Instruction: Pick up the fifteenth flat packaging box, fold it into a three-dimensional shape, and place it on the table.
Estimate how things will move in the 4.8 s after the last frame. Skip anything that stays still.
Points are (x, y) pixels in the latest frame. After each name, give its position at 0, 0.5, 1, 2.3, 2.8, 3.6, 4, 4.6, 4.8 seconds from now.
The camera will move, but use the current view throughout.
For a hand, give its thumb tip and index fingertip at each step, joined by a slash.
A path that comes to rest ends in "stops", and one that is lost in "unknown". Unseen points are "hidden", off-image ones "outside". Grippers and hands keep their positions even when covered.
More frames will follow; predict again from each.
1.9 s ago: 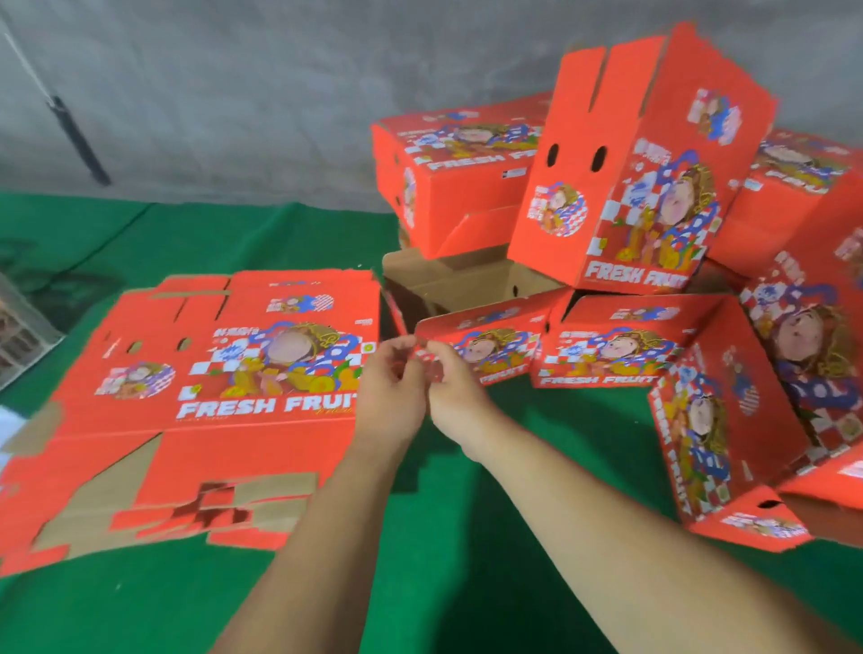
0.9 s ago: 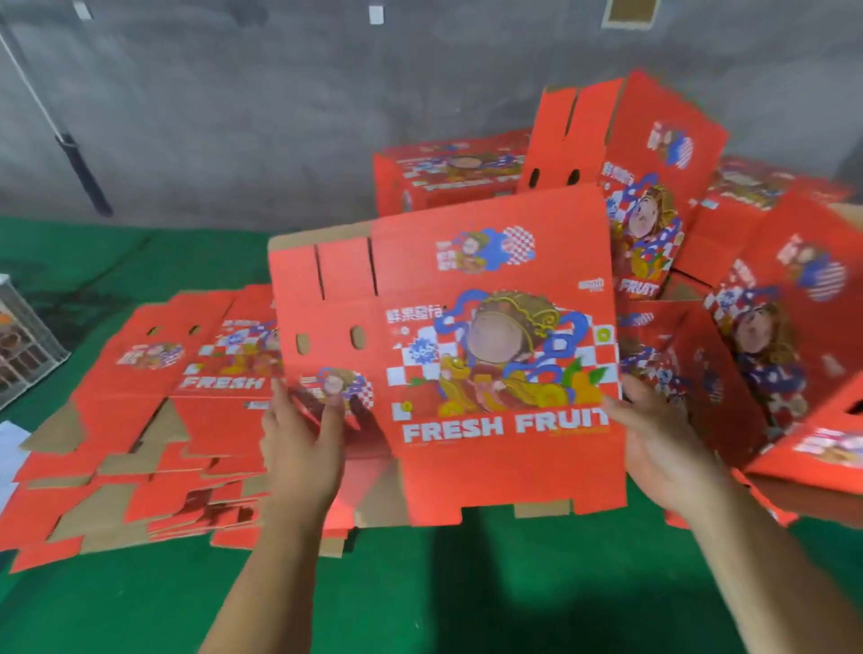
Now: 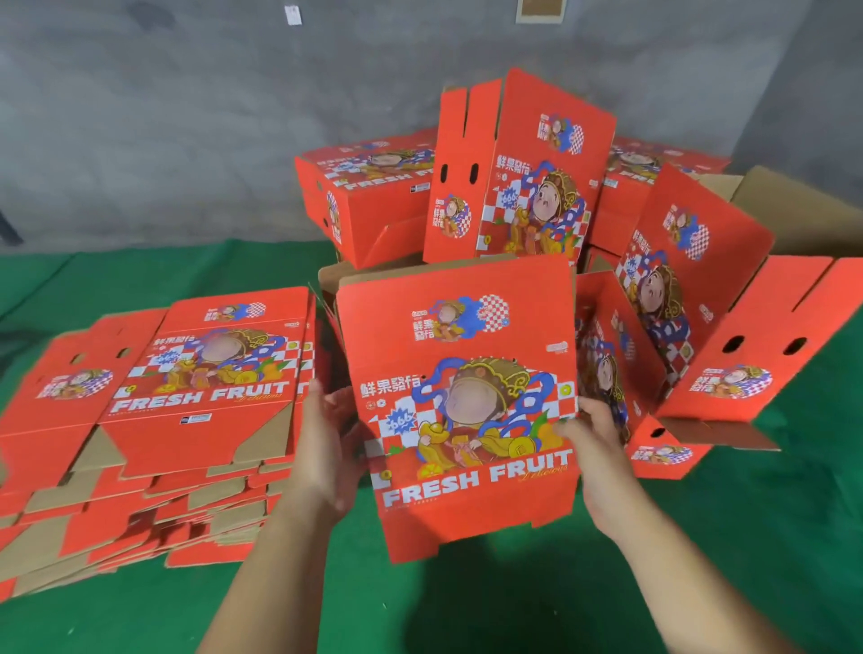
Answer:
red Fresh Fruit cardboard box: (461, 405) (465, 367) (445, 517) (493, 475) (478, 422) (538, 421) (563, 421) (496, 427) (481, 410)
left hand: (321, 376)/(378, 390) (322, 375)/(351, 377) (411, 458)/(402, 435) (405, 452)/(391, 451) (388, 415)/(405, 419) (475, 447)/(476, 413) (426, 405)/(402, 383) (361, 371)/(362, 381) (347, 376)/(345, 372)
right hand: (552, 421)/(556, 404) (586, 356)/(546, 379) (507, 441)/(531, 431) (551, 478)/(556, 446) (517, 436)/(554, 395) (541, 462)/(532, 446) (604, 488)/(588, 473) (596, 440)/(588, 425) (591, 383)/(619, 382)

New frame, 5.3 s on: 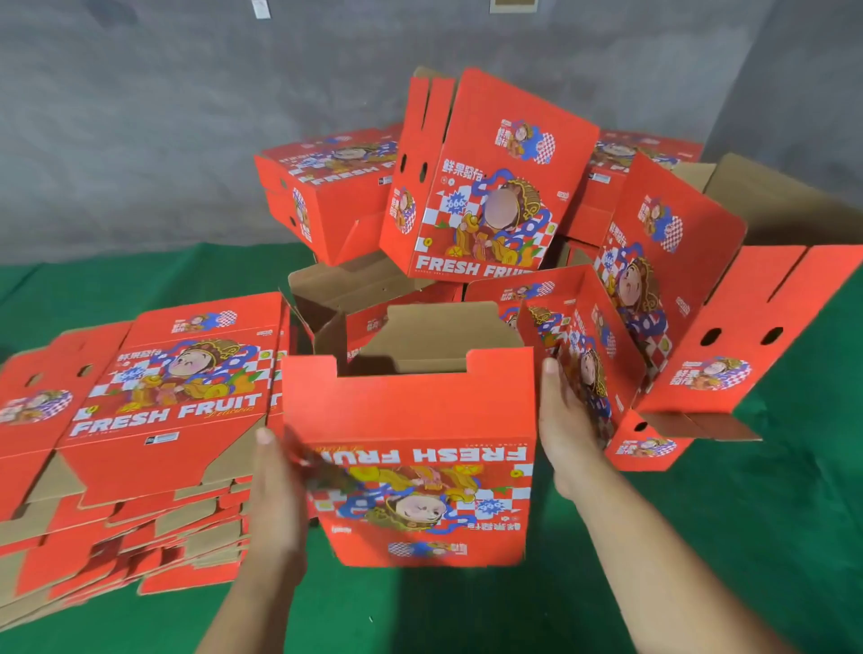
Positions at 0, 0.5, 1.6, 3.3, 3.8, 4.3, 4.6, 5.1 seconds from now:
red Fresh Fruit cardboard box: (415, 438) (441, 445) (438, 485) (419, 484) (416, 466) (429, 462) (427, 456) (440, 471)
left hand: (276, 422)/(317, 438) (309, 421)/(342, 449) (388, 435)/(402, 418) (323, 367)/(358, 409) (298, 376)/(353, 399) (370, 421)/(371, 401) (393, 424)/(368, 391) (372, 401)/(361, 410)
right hand: (533, 357)/(518, 368) (532, 390)/(525, 391) (577, 410)/(594, 373) (490, 386)/(508, 340) (432, 409)/(430, 368) (446, 419)/(460, 364) (499, 433)/(504, 376) (495, 391)/(518, 369)

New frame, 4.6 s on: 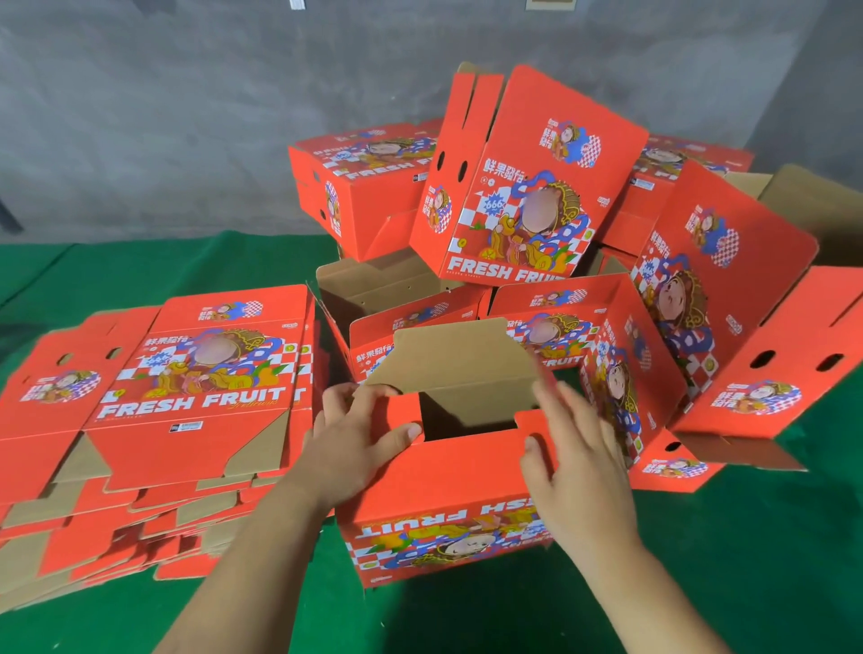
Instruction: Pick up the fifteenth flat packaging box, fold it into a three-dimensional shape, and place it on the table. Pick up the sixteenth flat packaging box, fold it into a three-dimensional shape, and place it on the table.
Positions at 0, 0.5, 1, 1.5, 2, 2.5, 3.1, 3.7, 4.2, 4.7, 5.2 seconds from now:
red Fresh Fruit cardboard box: (456, 465) (471, 484) (479, 491) (518, 315) (572, 157) (737, 78) (720, 133) stops
red Fresh Fruit cardboard box: (155, 391) (155, 391) (155, 391) (155, 391) (155, 391) (155, 391) (155, 391) (155, 391) (61, 410) (52, 382) (341, 409)
left hand: (423, 430)/(397, 394) (403, 406)/(390, 413) (359, 401)/(371, 415) (406, 349)/(393, 277) (522, 276)/(468, 170) (692, 112)/(665, 83) (634, 233)/(646, 221) (335, 351)/(341, 332) (255, 489)/(231, 435) (277, 488)/(260, 432) (202, 450)/(226, 433)
right hand: (531, 447)/(540, 388) (531, 403)/(553, 381) (530, 428)/(565, 377) (691, 317)/(700, 269) (731, 225)/(808, 145) outside (656, 260)/(669, 210) (344, 368)/(332, 370) (265, 406)/(283, 411) (314, 391)/(319, 366) (570, 473)/(565, 438)

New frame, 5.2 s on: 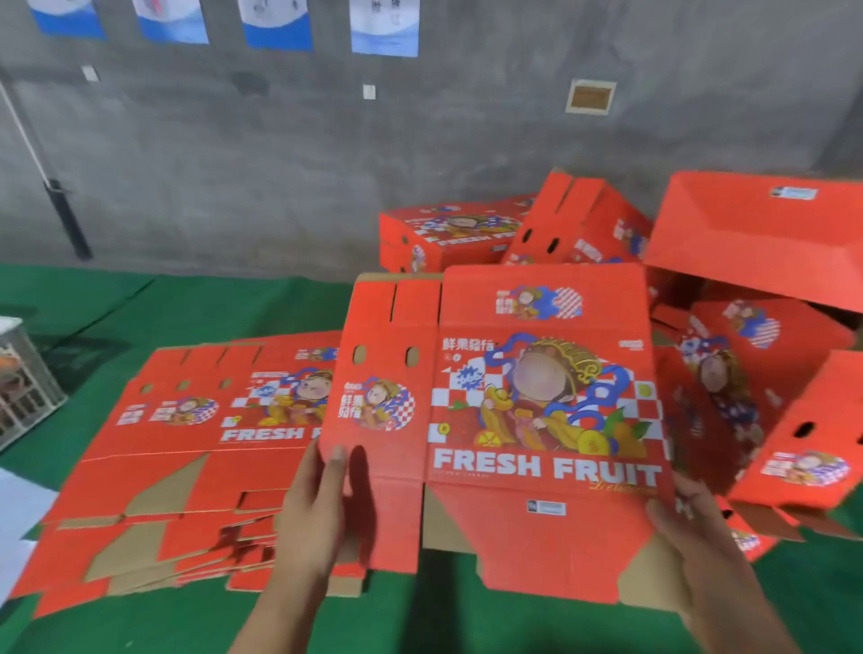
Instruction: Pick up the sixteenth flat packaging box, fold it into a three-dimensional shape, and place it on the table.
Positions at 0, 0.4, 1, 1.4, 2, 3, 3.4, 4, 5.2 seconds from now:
red Fresh Fruit cardboard box: (492, 425) (536, 471) (550, 536) (519, 532) (526, 506) (532, 515) (534, 505) (544, 517) (602, 523)
left hand: (337, 456)/(339, 448) (444, 524)/(451, 526) (445, 542)/(465, 554) (399, 476)/(420, 463) (484, 468)/(466, 454) (504, 441)/(501, 418) (500, 430)/(493, 414) (518, 447)/(507, 427) (527, 445)/(496, 446)
right hand: (646, 515)/(642, 482) (708, 547)/(701, 502) (745, 526)/(726, 473) (649, 510)/(639, 475) (624, 492)/(654, 447) (576, 503)/(608, 442) (593, 501)/(644, 440) (605, 518)/(611, 516) (689, 465)/(718, 430)

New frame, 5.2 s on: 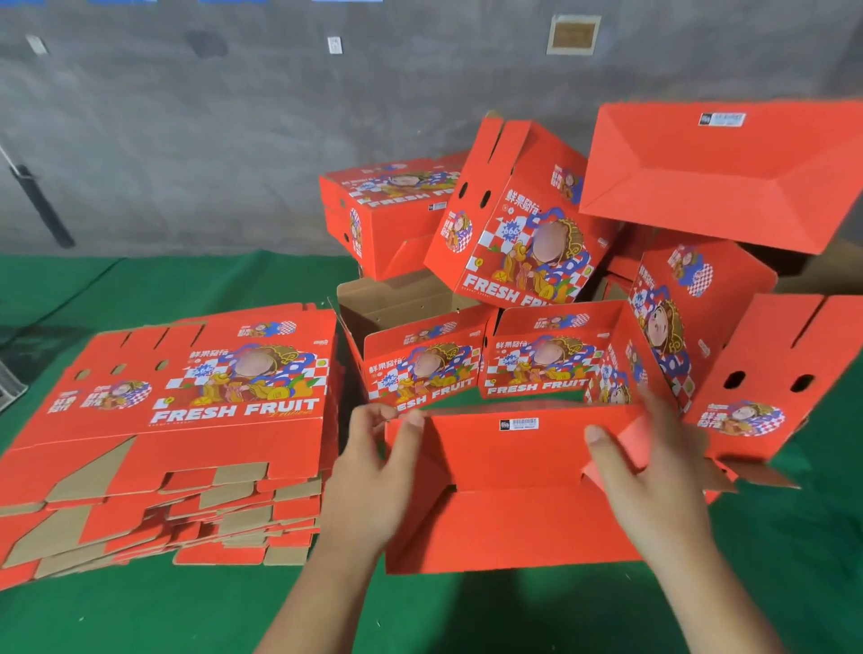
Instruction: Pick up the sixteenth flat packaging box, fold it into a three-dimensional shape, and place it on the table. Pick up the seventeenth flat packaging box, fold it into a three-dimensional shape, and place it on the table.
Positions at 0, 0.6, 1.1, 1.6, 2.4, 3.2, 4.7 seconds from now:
red Fresh Fruit cardboard box: (519, 485) (417, 316) (366, 261) (364, 55) (362, 152) stops
red Fresh Fruit cardboard box: (189, 405) (189, 405) (189, 405) (189, 405) (189, 405) (211, 454) (463, 448)
left hand: (413, 414)/(396, 415) (311, 381)/(298, 356) (252, 337)/(224, 321) (304, 117)/(253, 94) (375, 261)/(385, 248) (316, 520)/(315, 467) (358, 459)/(418, 477)
right hand: (593, 425)/(632, 386) (512, 366)/(521, 326) (450, 294)/(452, 266) (441, 90)/(496, 28) (384, 275)/(368, 233) (337, 450)/(344, 451) (584, 462)/(575, 453)

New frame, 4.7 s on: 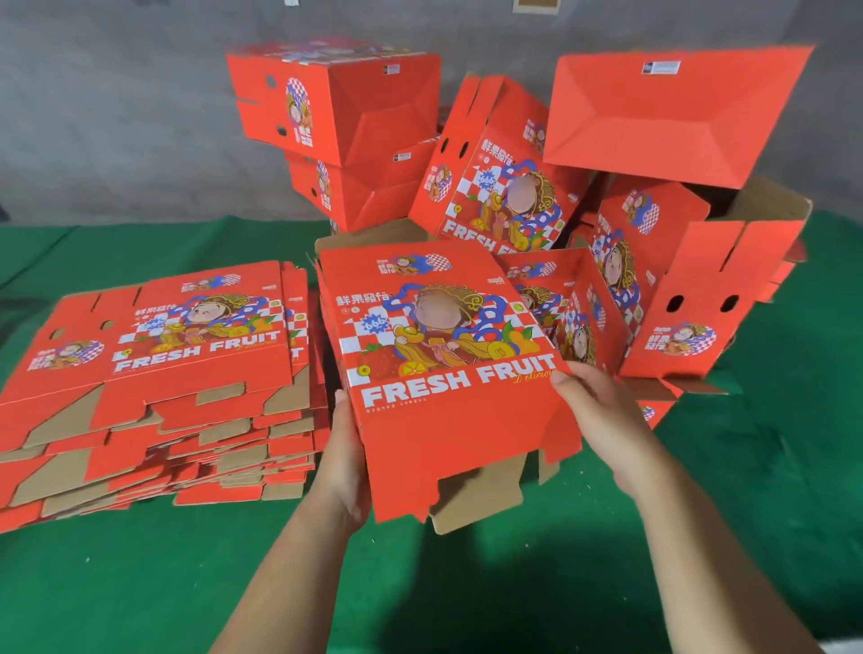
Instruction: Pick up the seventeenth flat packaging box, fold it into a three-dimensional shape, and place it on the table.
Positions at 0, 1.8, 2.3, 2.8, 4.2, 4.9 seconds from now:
red Fresh Fruit cardboard box: (445, 378) (416, 388) (430, 351) (469, 390) (466, 412) (469, 426)
left hand: (352, 382)/(406, 400) (363, 362)/(339, 315) unknown
right hand: (551, 372)/(543, 368) (427, 374)/(391, 304) (313, 320)/(310, 288) (375, 398)/(382, 364) (457, 372)/(459, 344) (544, 329)/(542, 357)

